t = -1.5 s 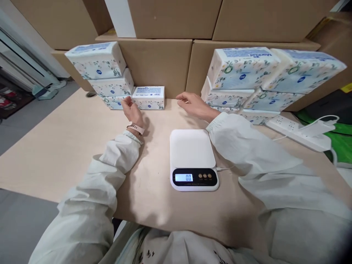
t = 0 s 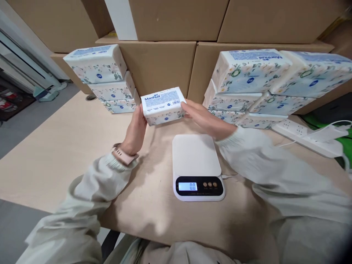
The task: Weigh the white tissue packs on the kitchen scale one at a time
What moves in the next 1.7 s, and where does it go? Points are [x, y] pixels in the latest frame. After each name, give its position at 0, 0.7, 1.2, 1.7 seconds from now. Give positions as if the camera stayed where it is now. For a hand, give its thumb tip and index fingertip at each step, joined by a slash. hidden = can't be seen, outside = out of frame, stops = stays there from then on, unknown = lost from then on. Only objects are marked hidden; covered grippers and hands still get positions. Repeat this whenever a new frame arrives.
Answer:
white Manhua tissue pack: [163, 106] [201, 147] stops
left hand: [143, 99]/[159, 100] [159, 154]/[162, 137] [154, 149]/[161, 142] [155, 149]/[161, 142]
right hand: [179, 101]/[170, 100] [258, 174]/[257, 153] [254, 175]/[250, 156] [251, 174]/[247, 157]

